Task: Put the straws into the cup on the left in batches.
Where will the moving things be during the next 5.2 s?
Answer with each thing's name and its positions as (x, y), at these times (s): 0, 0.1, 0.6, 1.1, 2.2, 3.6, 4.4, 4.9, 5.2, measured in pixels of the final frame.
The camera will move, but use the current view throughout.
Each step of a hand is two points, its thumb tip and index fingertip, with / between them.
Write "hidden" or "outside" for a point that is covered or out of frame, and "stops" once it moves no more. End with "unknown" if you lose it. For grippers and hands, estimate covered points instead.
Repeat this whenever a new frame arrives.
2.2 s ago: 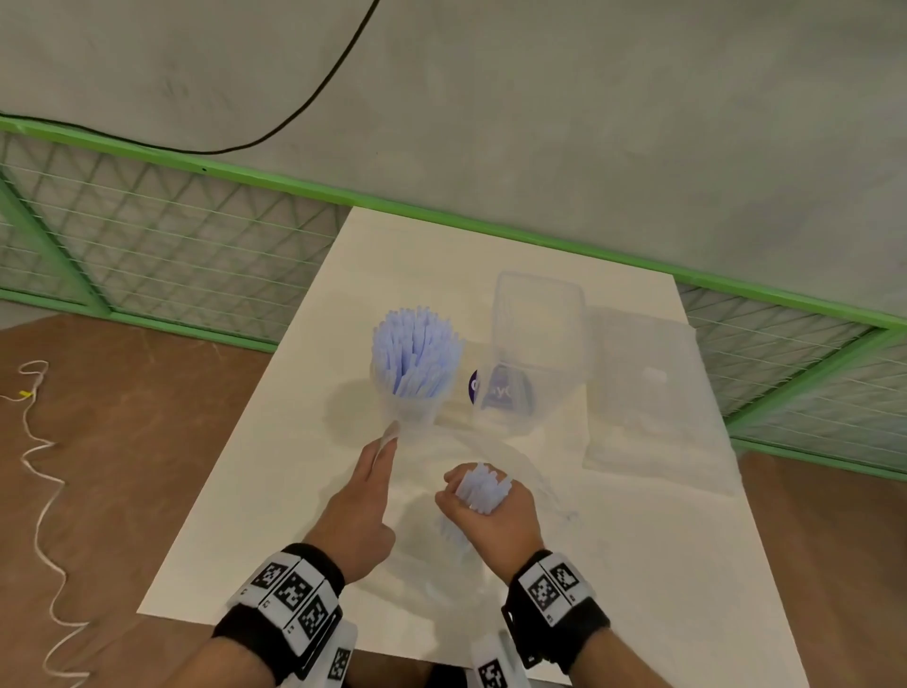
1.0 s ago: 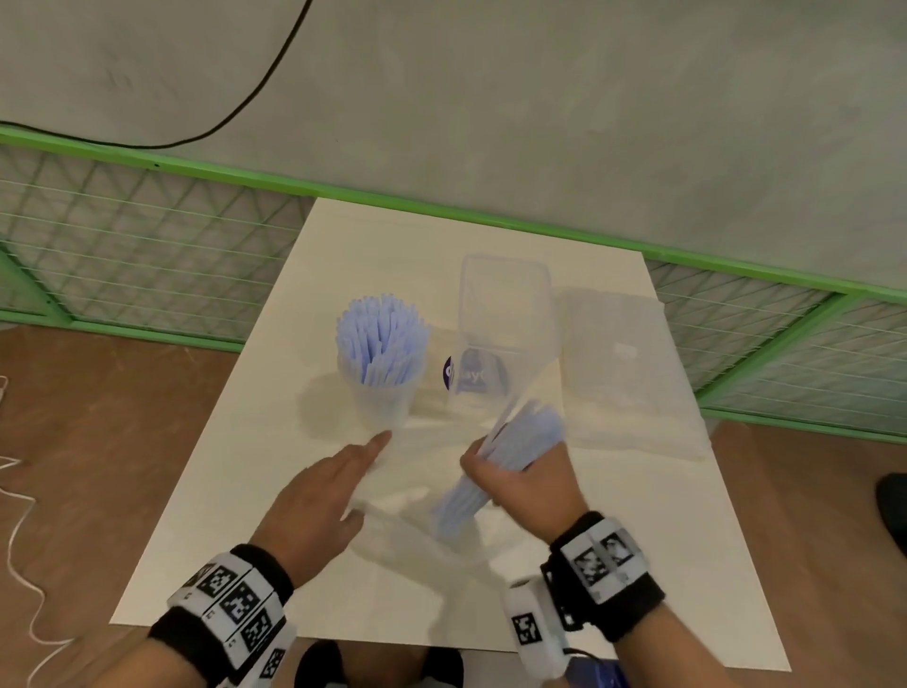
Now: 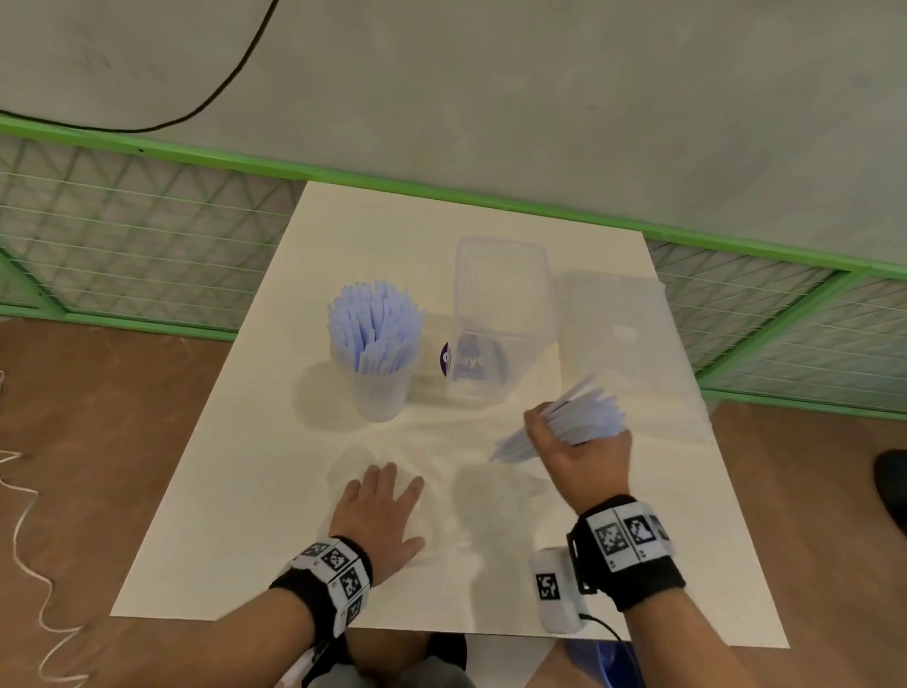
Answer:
bunch of blue straws: (563, 426) (577, 423) (562, 437) (577, 390) (414, 291) (387, 305) hidden hidden hidden
crumpled empty clear plastic bag: (432, 504) (438, 496) (427, 483) (404, 487) stops
left hand: (424, 532)/(419, 469) (428, 520)/(421, 459) (432, 549)/(413, 563) (419, 383)/(389, 309) (357, 292)/(378, 268) (375, 317)/(356, 243) (371, 302)/(388, 268) (382, 319)/(383, 292) (380, 336)/(383, 295)
right hand: (529, 413)/(536, 423) (543, 407)/(551, 417) (532, 433)/(550, 448) (542, 386)/(557, 399) (377, 288)/(389, 290) (402, 300)/(414, 228) (397, 311)/(391, 280) (398, 331)/(390, 299) (414, 336)/(400, 307)

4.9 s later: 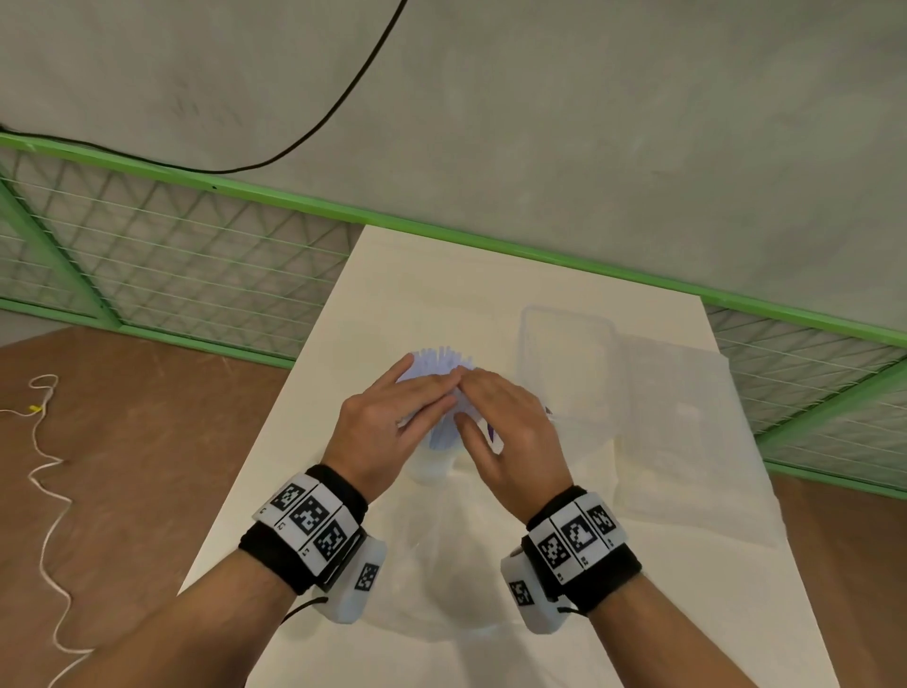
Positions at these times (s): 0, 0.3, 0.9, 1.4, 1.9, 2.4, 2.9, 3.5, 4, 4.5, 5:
left hand: (449, 400)/(453, 373) (447, 422)/(453, 378) (428, 412)/(432, 397) (433, 419)/(434, 419) (438, 419)/(438, 402) (440, 384)/(453, 365) (439, 396)/(452, 382) (446, 397)/(450, 387) (446, 400)/(453, 389) (431, 398)/(442, 385) (419, 416)/(432, 399)
right hand: (462, 413)/(458, 378) (478, 418)/(466, 385) (481, 407)/(473, 384) (475, 410)/(478, 399) (465, 414)/(467, 399) (469, 411)/(468, 403) (464, 416)/(465, 416) (460, 415)/(458, 405) (455, 420)/(452, 403) (461, 392)/(456, 374) (470, 422)/(448, 395)

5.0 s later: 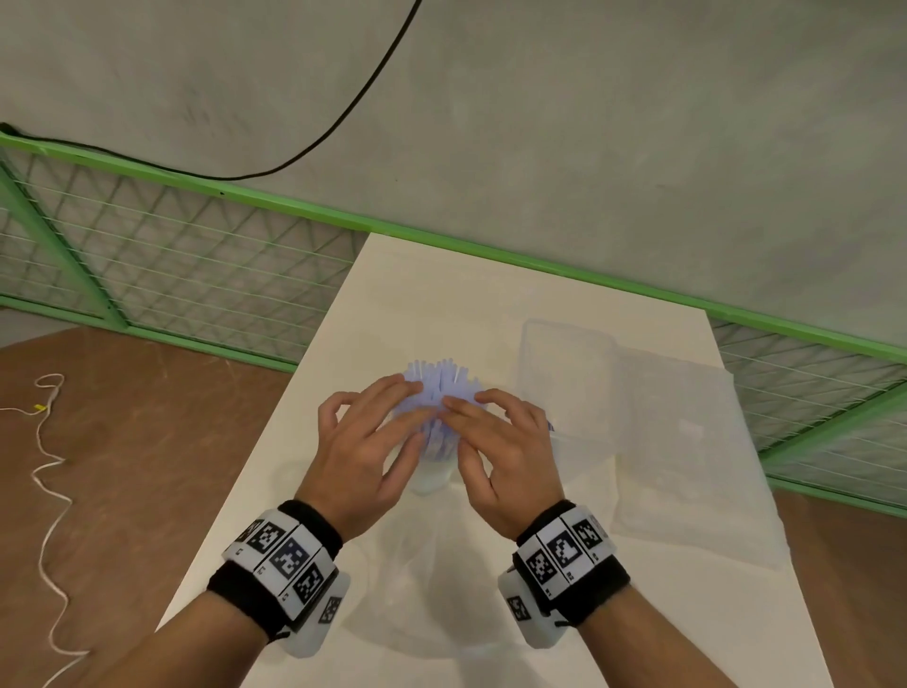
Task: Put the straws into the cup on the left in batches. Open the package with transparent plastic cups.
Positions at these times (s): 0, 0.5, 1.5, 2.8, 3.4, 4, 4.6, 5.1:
crumpled empty clear plastic bag: (439, 589) (439, 589) (439, 589) (439, 589) (573, 625) (650, 646) stops
left hand: (416, 431)/(429, 413) (414, 450)/(415, 387) unknown

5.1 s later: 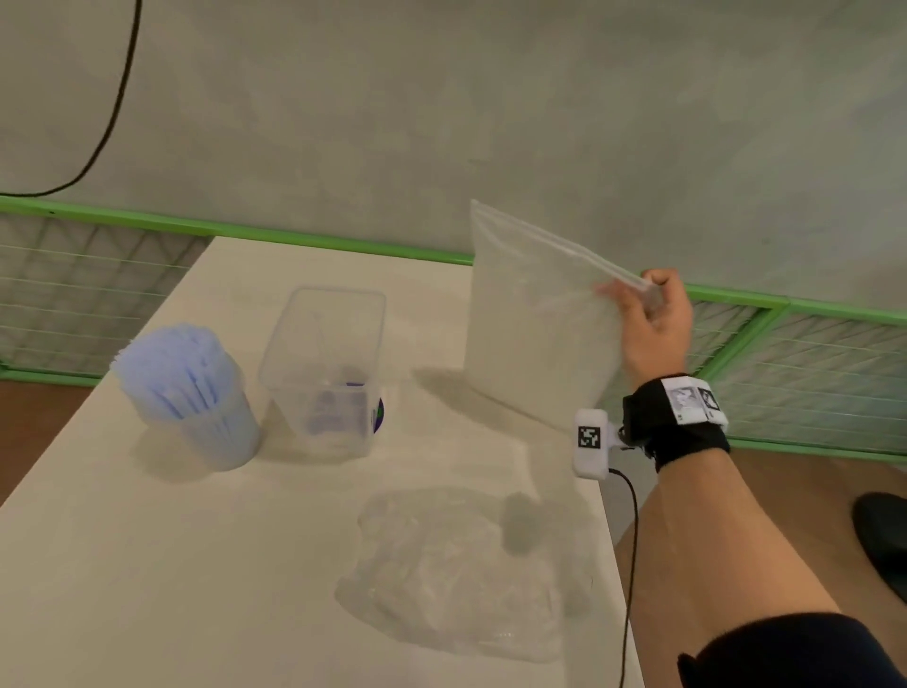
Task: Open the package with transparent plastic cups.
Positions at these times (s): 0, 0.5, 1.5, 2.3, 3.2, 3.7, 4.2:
clear package of transparent plasticware: hidden hidden (372, 512) (316, 486) (321, 490) (338, 484) (347, 500)

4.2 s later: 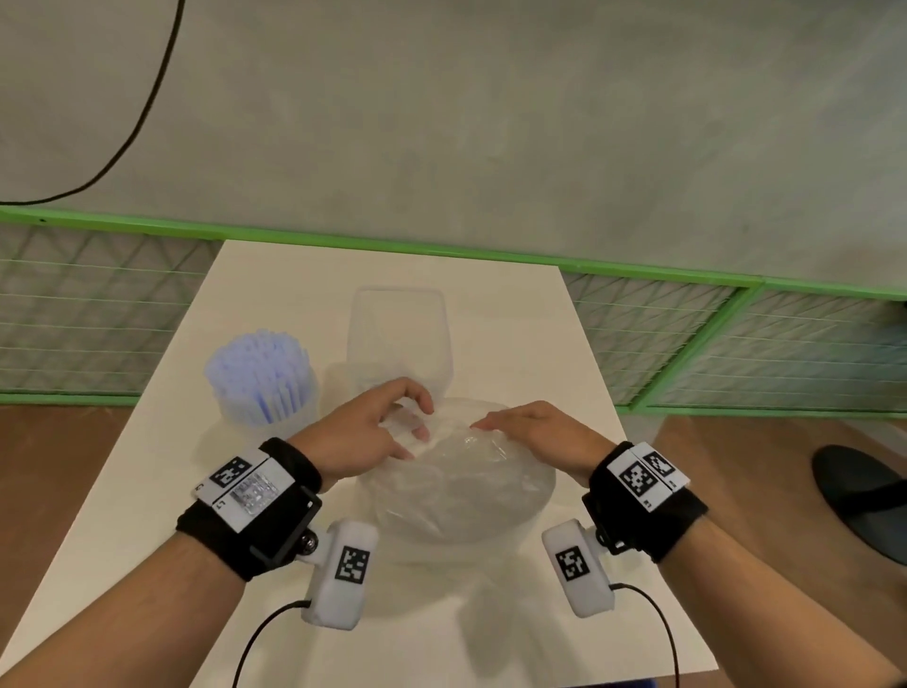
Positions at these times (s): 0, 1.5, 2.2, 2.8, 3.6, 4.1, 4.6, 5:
clear package of transparent plasticware: (461, 482) (453, 484) (450, 478) (450, 480) (445, 491) (453, 479) (414, 455) (337, 465)
left hand: (391, 448)/(431, 424) (400, 494)/(383, 487) (411, 522)/(409, 492) (405, 532)/(417, 521) (412, 555)/(414, 465) (455, 569)/(411, 450) (416, 548)/(377, 460) (335, 542)/(313, 480)
right hand: (480, 422)/(471, 437) (518, 504)/(528, 467) (500, 515)/(494, 501) (484, 544)/(468, 529) (482, 555)/(481, 453) (466, 566)/(476, 451) (407, 529)/(447, 448) (327, 532)/(380, 446)

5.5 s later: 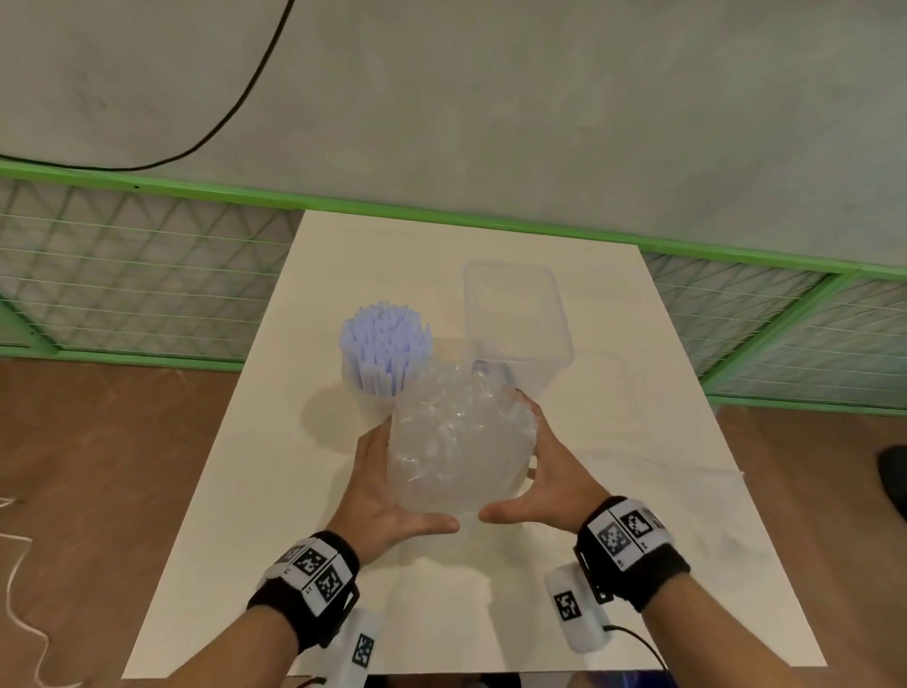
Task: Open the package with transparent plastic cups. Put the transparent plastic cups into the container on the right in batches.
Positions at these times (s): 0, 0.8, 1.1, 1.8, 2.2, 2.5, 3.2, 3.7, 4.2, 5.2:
clear package of transparent plasticware: (459, 443) (463, 445) (458, 448) (453, 453) (447, 454) (445, 454) (445, 453) (449, 454) stops
long bunch of transparent plasticware: hidden hidden hidden hidden hidden hidden (509, 379) (521, 364) (616, 272) (496, 320)
left hand: (461, 530)/(407, 420) (475, 503)/(416, 430) (471, 503)/(420, 443) (455, 508)/(418, 458) (450, 512)/(416, 461) (449, 509)/(417, 461) (451, 506)/(416, 453) (453, 504)/(418, 450) (456, 503)/(420, 442) (454, 507)/(419, 438)
right hand: (481, 511)/(502, 389) (519, 493)/(535, 379) (530, 465)/(525, 376) (525, 435)/(508, 401) (513, 416)/(504, 395) (505, 399)/(492, 371) (495, 345)/(489, 328) (522, 303)/(506, 289) (663, 147)/(675, 111) (543, 329)/(493, 314)

